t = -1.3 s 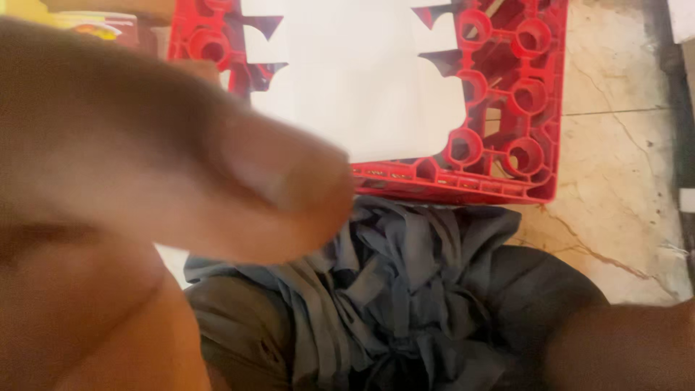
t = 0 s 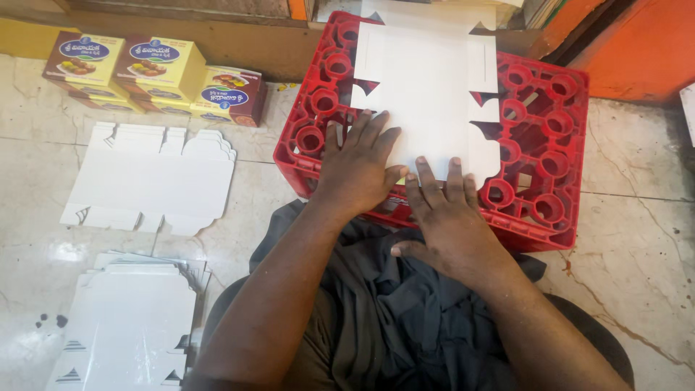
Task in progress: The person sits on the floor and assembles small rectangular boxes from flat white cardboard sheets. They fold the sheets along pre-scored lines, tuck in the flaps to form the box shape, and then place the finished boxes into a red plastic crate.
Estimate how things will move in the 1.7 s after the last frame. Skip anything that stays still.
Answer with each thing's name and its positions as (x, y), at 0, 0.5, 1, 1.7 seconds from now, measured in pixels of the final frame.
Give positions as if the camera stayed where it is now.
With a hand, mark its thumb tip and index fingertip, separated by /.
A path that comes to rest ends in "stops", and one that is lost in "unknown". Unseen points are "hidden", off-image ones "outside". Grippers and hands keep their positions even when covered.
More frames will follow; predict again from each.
left hand: (403, 172)/(394, 130) (384, 176)/(373, 125) (398, 180)/(393, 128) (401, 213)/(394, 165)
right hand: (394, 251)/(411, 175) (429, 240)/(444, 177) (389, 235)/(408, 175) (414, 227)/(430, 187)

